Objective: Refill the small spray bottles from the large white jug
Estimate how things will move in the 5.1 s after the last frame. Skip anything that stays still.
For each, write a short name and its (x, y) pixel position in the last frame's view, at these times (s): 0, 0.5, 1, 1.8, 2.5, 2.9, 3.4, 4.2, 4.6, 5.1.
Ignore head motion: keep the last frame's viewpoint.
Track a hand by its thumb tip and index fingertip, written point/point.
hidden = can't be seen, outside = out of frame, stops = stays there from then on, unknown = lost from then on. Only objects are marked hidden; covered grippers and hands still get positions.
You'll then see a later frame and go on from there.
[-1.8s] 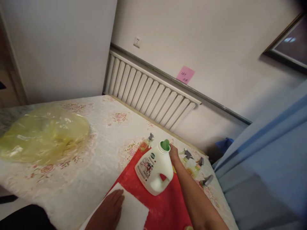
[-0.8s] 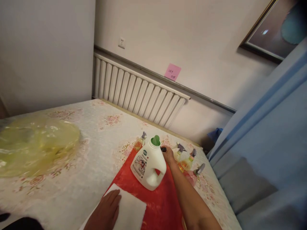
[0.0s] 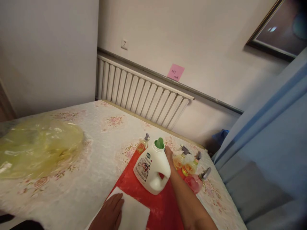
dark brown bottle: hidden (171, 159) (181, 211) outside outside outside (146, 216) (132, 175) (135, 178) (135, 179)
black pump head with white tube: (174, 156) (179, 159) (201, 222) outside outside outside (157, 226) (168, 192) (171, 203) (158, 179)
left hand: (120, 211)/(124, 200) (119, 210)/(124, 200) (119, 209)/(125, 203) (119, 209)/(125, 201) outside/(155, 217) outside (146, 225)/(153, 197) (132, 187)/(133, 166) (134, 188)/(135, 166) (134, 191)/(136, 168)

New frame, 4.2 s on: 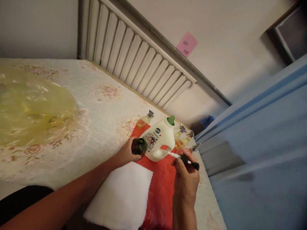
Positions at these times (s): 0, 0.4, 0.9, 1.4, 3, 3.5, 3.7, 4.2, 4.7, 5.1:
large white jug with green spout: (159, 139) (159, 139) (159, 139) (159, 139) (157, 139) (159, 130) (168, 134) (178, 172) (178, 176) (177, 179)
black pump head with white tube: (184, 160) (178, 167) (171, 149) (171, 154) (161, 186) stops
right hand: (179, 157)/(184, 153) (176, 166)/(178, 167) (167, 148)/(172, 146) (166, 154)/(172, 149) (163, 144)/(164, 144) (168, 133)/(170, 135) (179, 135)/(183, 139) (184, 161)/(185, 156) unknown

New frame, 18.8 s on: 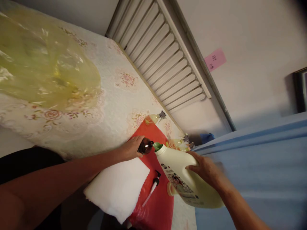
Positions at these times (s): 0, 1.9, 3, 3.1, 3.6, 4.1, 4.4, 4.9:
large white jug with green spout: (186, 178) (183, 179) (168, 145) stops
black pump head with white tube: (155, 184) (155, 184) (155, 184) (155, 184) (155, 184) (154, 184) (162, 186) (178, 146)

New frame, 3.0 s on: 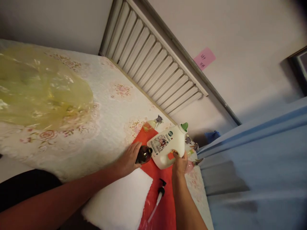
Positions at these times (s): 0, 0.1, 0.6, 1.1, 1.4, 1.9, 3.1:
black pump head with white tube: (160, 194) (160, 194) (160, 194) (159, 195) (167, 196) (177, 150) (151, 147)
left hand: (139, 164)/(143, 145) (138, 164)/(143, 146) (129, 172)/(131, 164) (129, 174)/(129, 174) stops

